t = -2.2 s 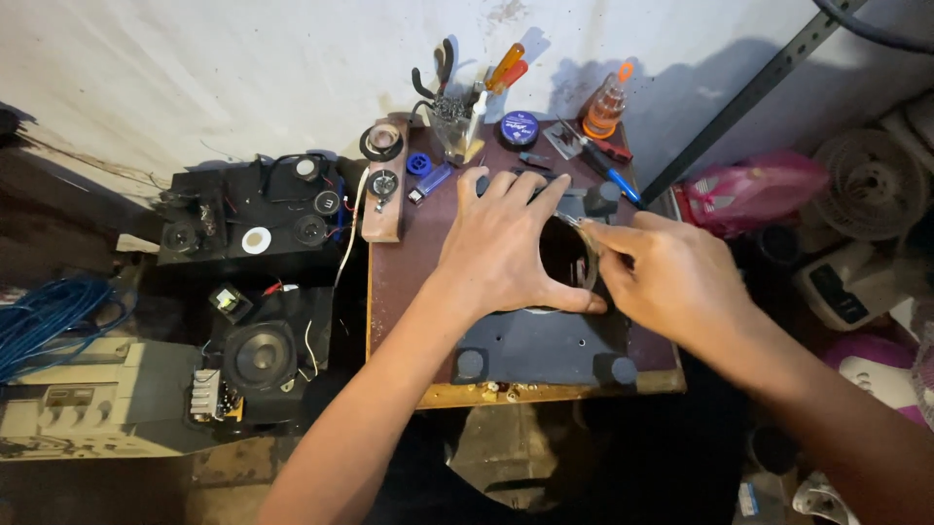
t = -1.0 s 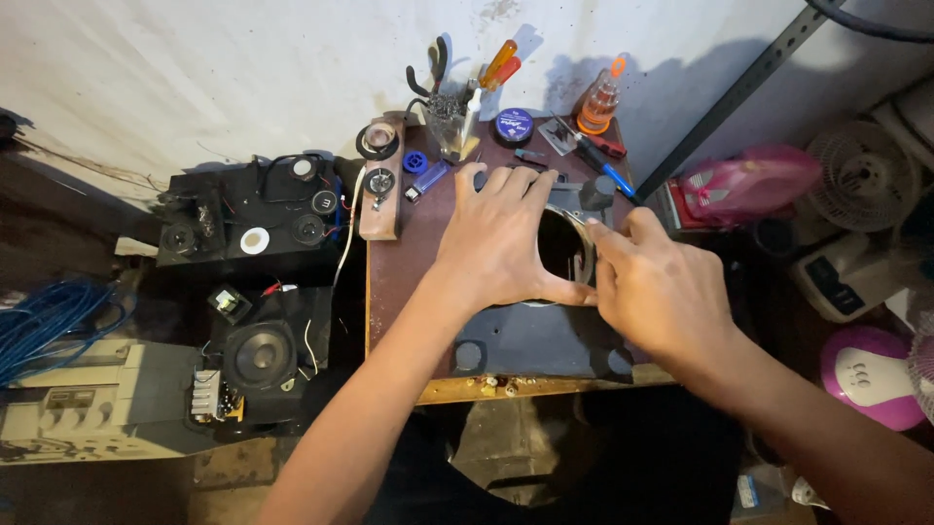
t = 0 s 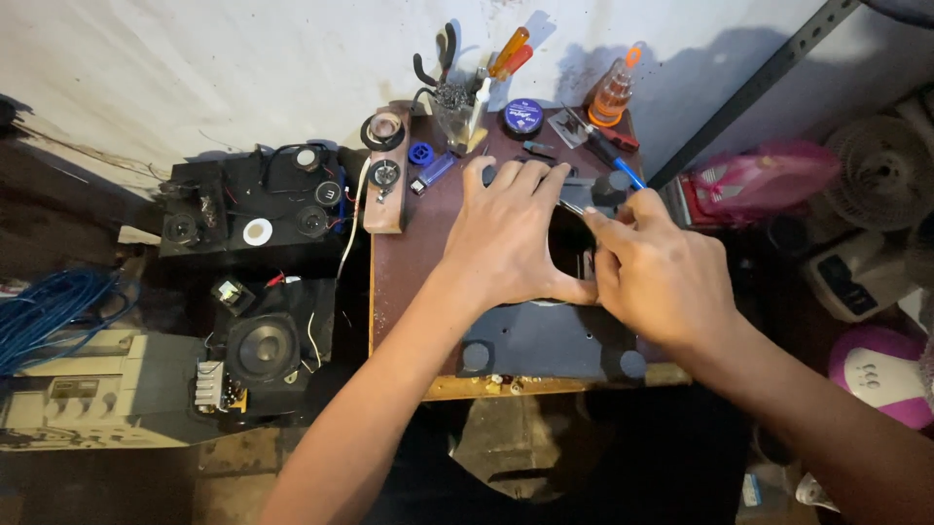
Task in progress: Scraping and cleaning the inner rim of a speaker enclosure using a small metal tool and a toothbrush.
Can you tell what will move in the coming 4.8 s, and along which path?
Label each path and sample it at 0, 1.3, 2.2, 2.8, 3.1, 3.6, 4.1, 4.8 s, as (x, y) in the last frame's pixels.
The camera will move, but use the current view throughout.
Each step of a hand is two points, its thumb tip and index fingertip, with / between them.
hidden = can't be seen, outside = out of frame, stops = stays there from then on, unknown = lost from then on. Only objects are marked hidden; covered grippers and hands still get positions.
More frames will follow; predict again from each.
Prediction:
small metal scraping tool with dark handle: (591, 219) (632, 235) (627, 232) (621, 228) (626, 231) (632, 232) (608, 222) (634, 231)
left hand: (599, 291)/(564, 171) (545, 211)/(540, 171) (539, 215)/(541, 178) (541, 213)/(542, 175) (541, 213)/(542, 177) (548, 209)/(545, 177) (551, 213)/(547, 179) (556, 215)/(567, 181)
right hand: (604, 241)/(587, 224) (638, 249)/(625, 230) (633, 240)/(627, 234) (628, 235)/(626, 231) (631, 236)/(621, 231) (640, 242)/(625, 227) (607, 227)/(596, 212) (637, 238)/(622, 220)

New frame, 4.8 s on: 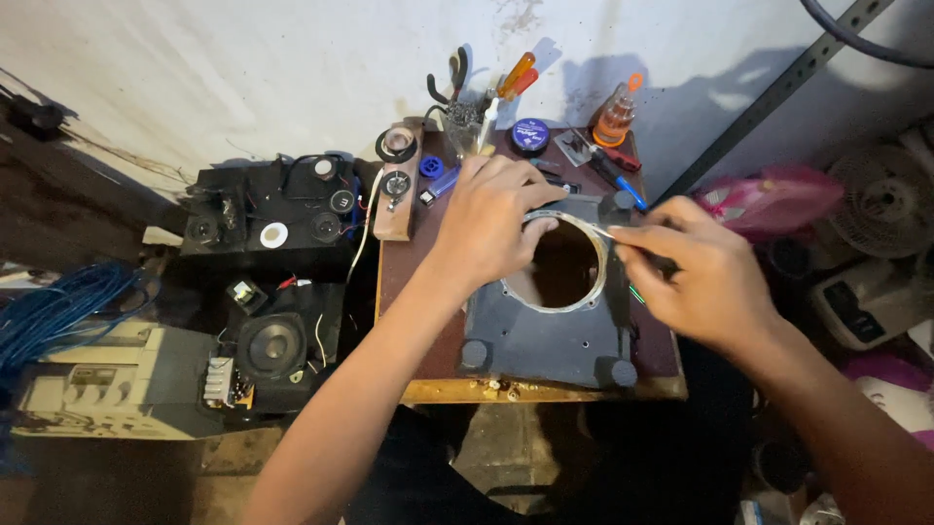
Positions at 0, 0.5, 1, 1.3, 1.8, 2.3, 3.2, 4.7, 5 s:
small metal scraping tool with dark handle: (625, 242) (702, 276) (686, 271) (686, 273) (656, 231) (653, 232) (623, 260) (635, 279) (615, 262)
left hand: (553, 226)/(563, 194) (562, 212)/(559, 218) (543, 205)/(542, 209) (438, 220)/(446, 245) (497, 245)/(475, 215) (520, 240)/(508, 187) (578, 237)/(587, 199) stops
right hand: (627, 249)/(612, 231) (703, 285)/(699, 264) (686, 279)/(683, 258) (684, 282)/(683, 263) (655, 238)/(652, 225) (657, 243)/(653, 227) (632, 284)/(628, 259) (630, 298)/(645, 293) (624, 292)/(631, 295)

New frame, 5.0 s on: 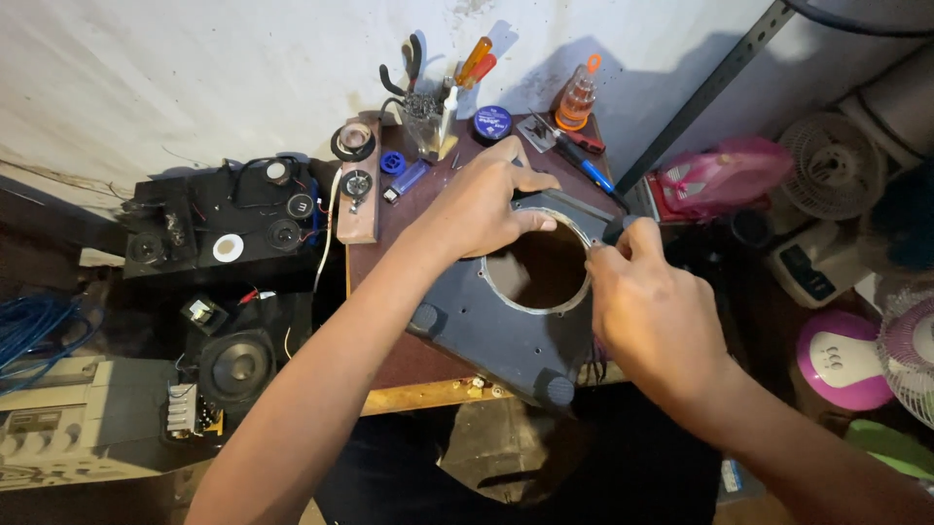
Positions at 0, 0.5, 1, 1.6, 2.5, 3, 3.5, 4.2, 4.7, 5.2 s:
small metal scraping tool with dark handle: (593, 251) (604, 251) (606, 253) (592, 243) (593, 226) stops
right hand: (604, 280)/(611, 283) (614, 278)/(624, 285) (606, 270)/(627, 275) (589, 256)/(610, 266) (608, 235)/(616, 249) (602, 237)/(618, 249) (602, 243)/(605, 246) (614, 235)/(621, 246) (618, 232)/(626, 242) (605, 228)/(613, 239)

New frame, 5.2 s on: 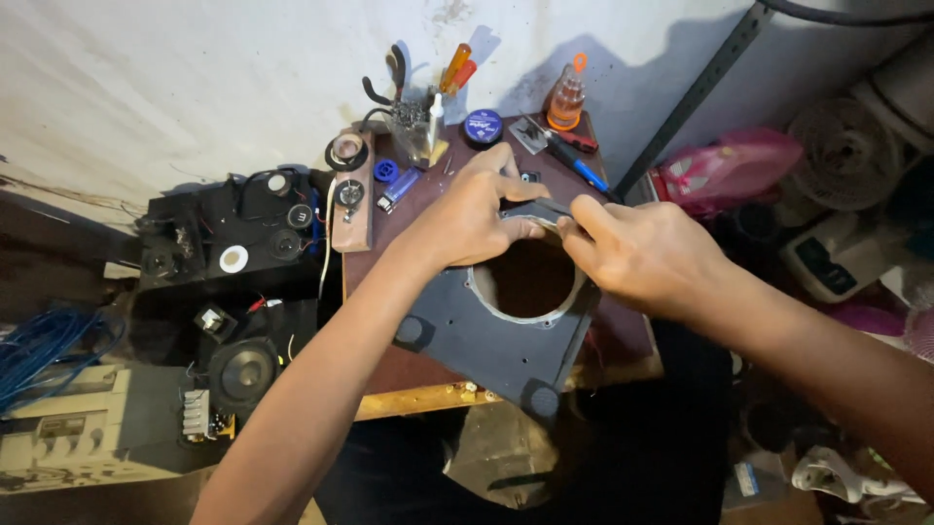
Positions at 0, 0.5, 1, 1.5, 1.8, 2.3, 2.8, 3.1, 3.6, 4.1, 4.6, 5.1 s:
small metal scraping tool with dark handle: (563, 226) (561, 226) (561, 225) (592, 221) (632, 204) (624, 243) (589, 239) (572, 230) (566, 229) (571, 231) (565, 229) (561, 224)
left hand: (537, 233)/(549, 193) (525, 232)/(539, 195) (521, 223)/(525, 221) (516, 213)/(516, 221) (530, 267)/(518, 261) (521, 251)/(498, 154) (534, 239)/(531, 191) (543, 243)/(531, 184) (549, 243)/(536, 195) (542, 242)/(533, 196) stops
right hand: (578, 232)/(587, 242) (576, 231)/(580, 235) (577, 238)/(590, 248) (604, 232)/(602, 223) (635, 210)/(633, 204) (633, 254)/(626, 241) (603, 252)/(605, 250) (605, 258)/(586, 241) (601, 251)/(586, 244) (609, 255)/(599, 249) (607, 252)/(581, 237) (601, 241)/(566, 226)

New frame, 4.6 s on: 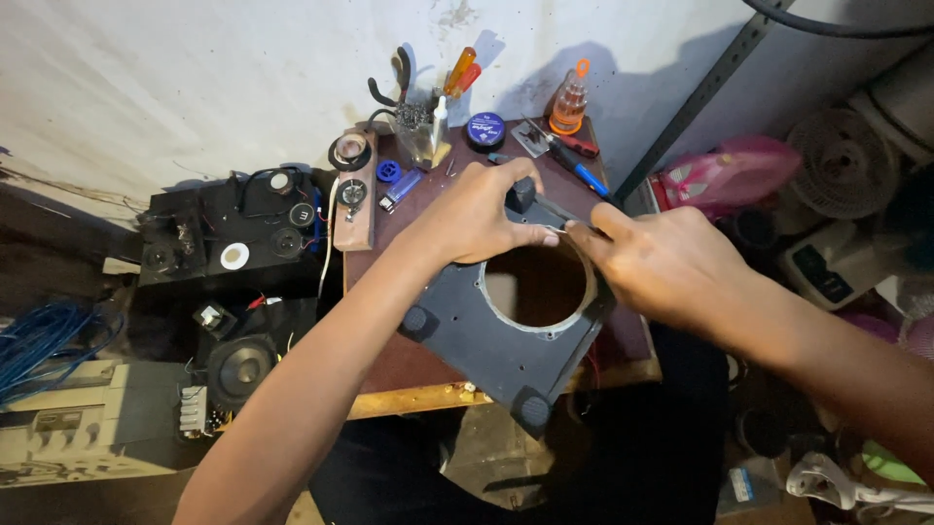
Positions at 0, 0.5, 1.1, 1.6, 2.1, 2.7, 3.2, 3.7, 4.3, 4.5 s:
dark gray speaker enclosure with round opening: (525, 303) (526, 300) (527, 302) (527, 302) (525, 300) (490, 291) (494, 294) stops
small metal scraping tool with dark handle: (568, 232) (564, 227) (551, 225) (609, 221) (612, 234) (598, 272) (578, 258) (574, 260) (567, 254) (558, 245)
left hand: (545, 243)/(536, 198) (543, 240)/(536, 197) (532, 247)/(531, 191) (541, 223)/(542, 172) (498, 266)/(480, 232) (511, 239)/(518, 188) (542, 257)/(529, 190) (542, 255)/(524, 197) (543, 250)/(528, 196) (538, 244)/(528, 193)
right hand: (609, 255)/(584, 241) (604, 245)/(569, 229) (585, 241)/(550, 232) (622, 229)/(598, 210) (608, 257)/(601, 231) (601, 289)/(591, 268) (584, 280)/(590, 272) (586, 291)/(582, 279) (583, 285)/(576, 276) (568, 269)/(569, 265)

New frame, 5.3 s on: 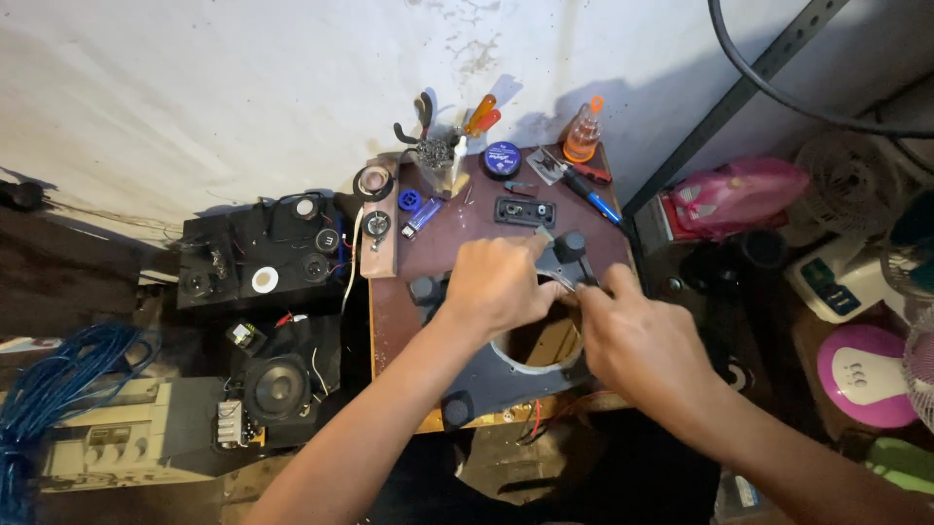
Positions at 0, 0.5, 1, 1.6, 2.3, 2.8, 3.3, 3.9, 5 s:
right hand: (591, 313)/(583, 301) (592, 308)/(593, 307) (615, 329)/(602, 312) (587, 319)/(573, 301) (586, 312)/(583, 308) (609, 326)/(601, 312) (602, 312)/(608, 314) (583, 294)/(586, 299) (584, 296)/(585, 291)

